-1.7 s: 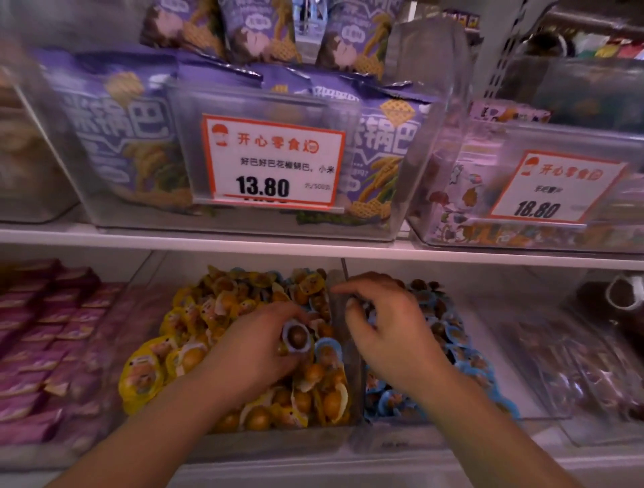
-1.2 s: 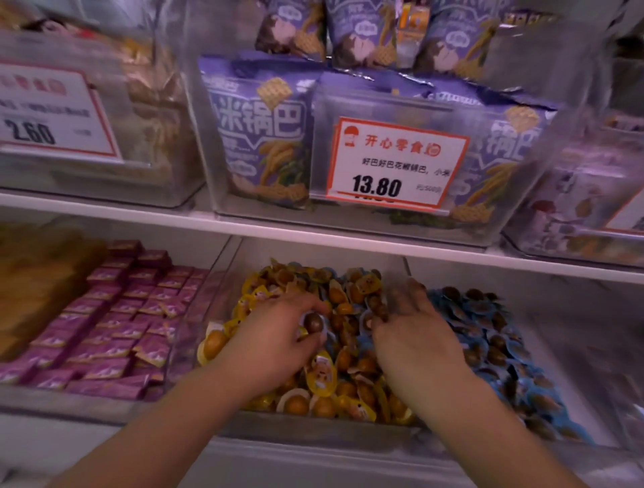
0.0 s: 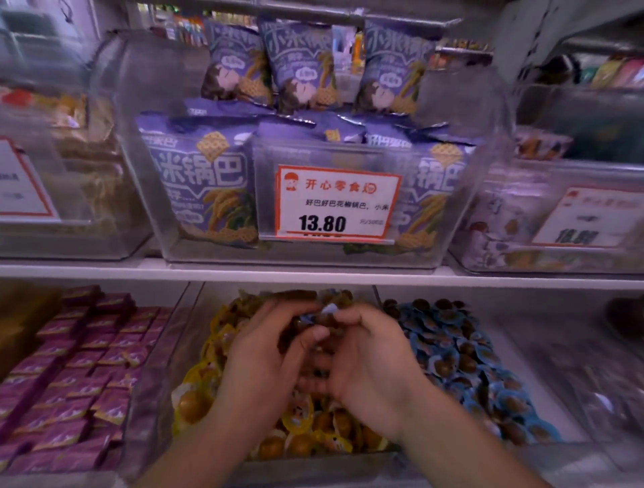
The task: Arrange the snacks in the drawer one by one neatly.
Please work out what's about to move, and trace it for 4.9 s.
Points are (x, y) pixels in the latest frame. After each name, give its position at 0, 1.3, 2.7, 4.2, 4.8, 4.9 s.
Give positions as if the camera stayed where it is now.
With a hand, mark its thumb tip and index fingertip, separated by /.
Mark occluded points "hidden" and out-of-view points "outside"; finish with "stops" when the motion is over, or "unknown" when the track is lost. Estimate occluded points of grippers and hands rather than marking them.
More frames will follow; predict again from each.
blue-wrapped egg snack: hidden hidden hidden (315, 385) (277, 350) hidden
left hand: (317, 328)/(320, 302) (358, 377)/(364, 338) (270, 320)/(292, 323) (322, 387)/(323, 368) (292, 347)/(303, 341) (301, 376)/(307, 368)
right hand: (324, 316)/(300, 315) (380, 339)/(353, 327) (281, 335)/(272, 323) (457, 299)/(446, 312) (352, 376)/(334, 362) (330, 394)/(316, 376)

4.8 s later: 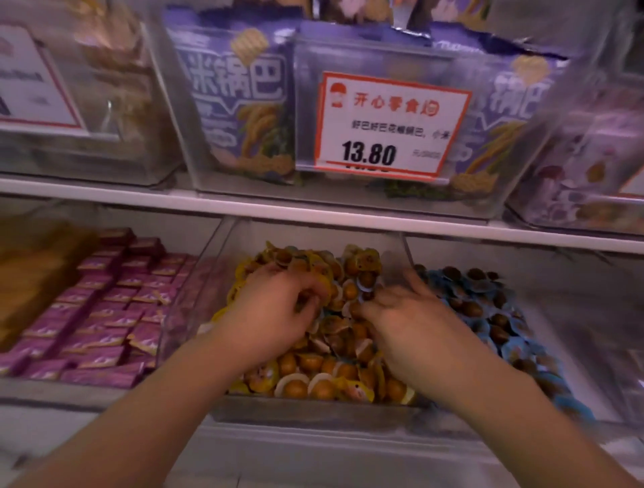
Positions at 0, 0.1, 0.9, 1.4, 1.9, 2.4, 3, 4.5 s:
blue-wrapped egg snack: (302, 300) hidden hidden hidden hidden (301, 275) hidden (361, 290)
left hand: (317, 298)/(328, 295) (324, 327)/(330, 320) (303, 311)/(292, 301) (302, 254)/(315, 264) (296, 293)/(317, 278) (295, 312)/(290, 308) (312, 290)/(306, 269) (369, 300)/(382, 262)
right hand: (376, 332)/(358, 317) (353, 347)/(339, 329) (304, 350)/(327, 324) (326, 275)/(322, 276) (320, 302)/(314, 279) (341, 316)/(330, 258) (368, 278)/(345, 254) (361, 261)/(360, 259)

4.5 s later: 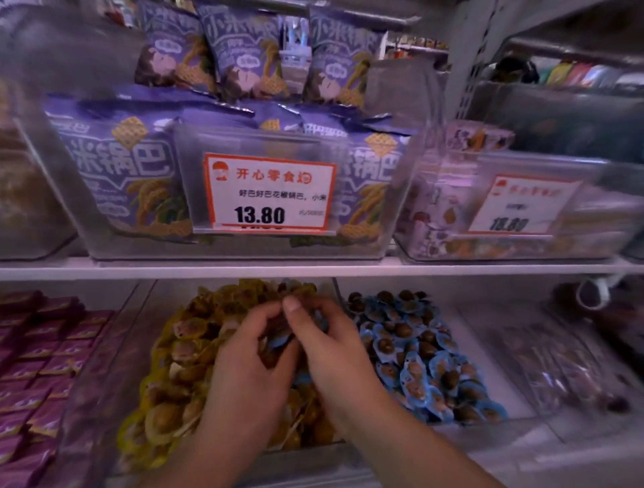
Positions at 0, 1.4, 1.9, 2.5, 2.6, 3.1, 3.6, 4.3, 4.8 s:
bunch of blue-wrapped egg snacks: hidden hidden hidden (180, 331) (182, 335) (192, 341) (196, 322) (327, 334) hidden
blue-wrapped egg snack: hidden hidden hidden hidden hidden hidden (266, 357) (336, 349) hidden
left hand: (297, 339)/(301, 304) (308, 316)/(283, 284) (263, 336)/(273, 316) (171, 306)/(200, 307) (161, 303)/(203, 308) (175, 310)/(209, 315) (212, 322)/(212, 313) (357, 366)/(326, 282) (309, 374)/(305, 340)
right hand: (283, 303)/(284, 301) (328, 316)/(329, 281) (328, 317)/(332, 280) (265, 329)/(257, 307) (248, 336)/(251, 307) (257, 343)/(265, 332) (265, 347)/(259, 319) (311, 312)/(307, 302) (431, 287)/(419, 292)

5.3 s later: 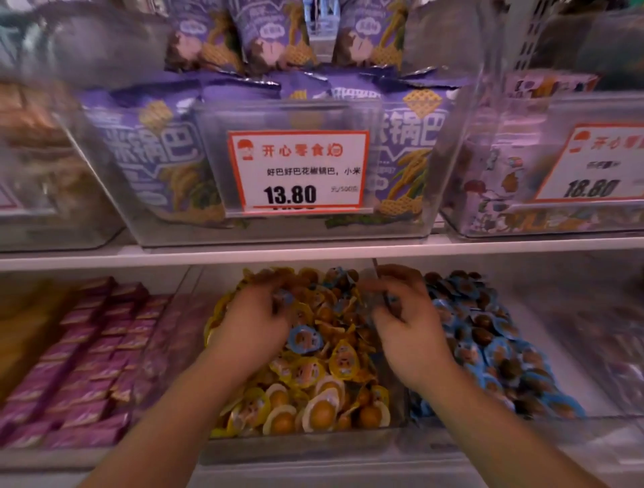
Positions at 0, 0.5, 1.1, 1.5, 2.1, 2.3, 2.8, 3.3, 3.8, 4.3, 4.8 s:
bunch of blue-wrapped egg snacks: (283, 300) hidden hidden hidden (243, 355) (241, 353) (227, 331) (225, 333) (230, 333) (305, 328) (443, 294)
left hand: (291, 302)/(307, 284) (340, 291)/(324, 283) (356, 302)/(352, 285) (357, 298)/(356, 287) (267, 308)/(272, 305) (247, 309)/(253, 303) (231, 303)/(233, 285) (207, 288)/(234, 299) (227, 308)/(234, 287) (322, 329)/(316, 273) (342, 314)/(359, 295)
right hand: (374, 303)/(358, 286) (371, 307)/(358, 295) (369, 298)/(355, 294) (370, 300)/(358, 296) (349, 304)/(338, 287) (315, 327)/(310, 308) (303, 322)/(293, 305) (297, 331)/(291, 307) (271, 332)/(266, 316) (306, 296)/(281, 298) (435, 296)/(436, 279)

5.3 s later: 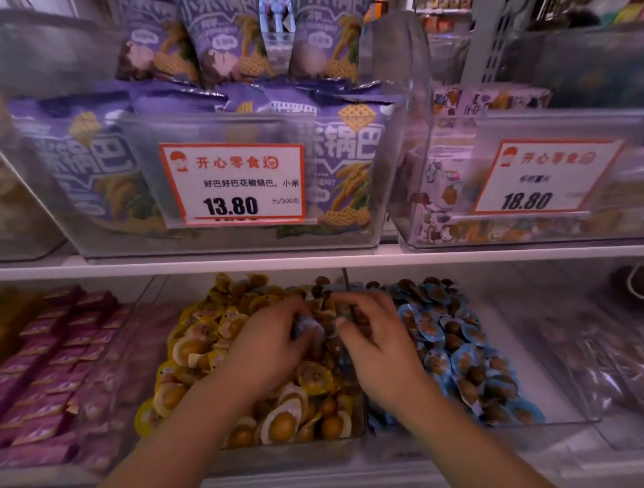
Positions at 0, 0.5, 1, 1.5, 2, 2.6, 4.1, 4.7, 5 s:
bunch of blue-wrapped egg snacks: (307, 330) (316, 327) (323, 324) (315, 330) (245, 311) (296, 330) hidden hidden hidden
left hand: (317, 328)/(313, 324) (339, 331)/(342, 311) (334, 338)/(343, 318) (321, 351)/(328, 342) (245, 292)/(266, 284) (292, 372)/(279, 291) (307, 311)/(303, 283) (296, 345)/(304, 340) (319, 311)/(333, 302)
right hand: (338, 317)/(329, 298) (353, 305)/(331, 297) (350, 306)/(331, 299) (350, 307)/(331, 296) (347, 299)/(336, 285) (283, 309)/(292, 290) (344, 303)/(341, 301) (346, 300)/(345, 294) (344, 300)/(344, 292)

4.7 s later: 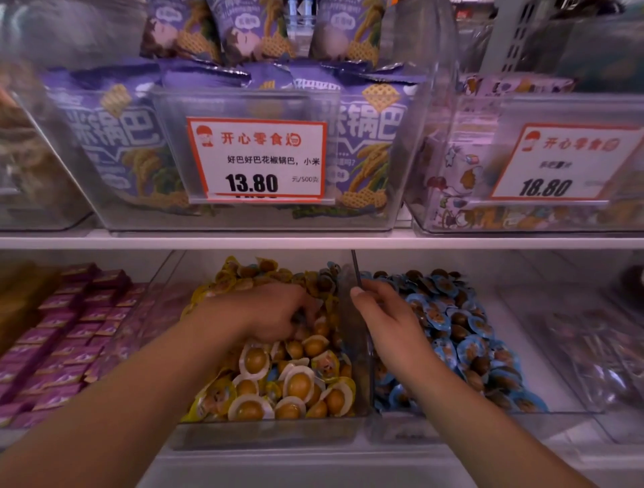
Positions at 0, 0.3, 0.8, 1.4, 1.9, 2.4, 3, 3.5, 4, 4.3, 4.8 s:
blue-wrapped egg snack: hidden hidden hidden hidden (227, 299) (196, 276) (347, 294) hidden hidden hidden hidden
blue-wrapped egg snack: hidden hidden hidden hidden (264, 312) (276, 295) (330, 301) hidden hidden hidden hidden
left hand: (304, 329)/(312, 324) (328, 296)/(342, 288) (338, 363)/(342, 319) (334, 323)/(336, 311) (252, 302)/(250, 291) (211, 272)/(230, 273) (298, 318)/(288, 263) (319, 408)/(322, 347) (297, 315)/(296, 276) (328, 400)/(335, 387) (296, 398)/(327, 349)
right hand: (356, 286)/(354, 280) (354, 286)/(353, 278) (354, 287)/(355, 280) (353, 287)/(355, 281) (321, 280)/(318, 267) (279, 285)/(272, 286) (311, 277)/(301, 283) (360, 302)/(359, 283) (338, 311)/(334, 295) stops

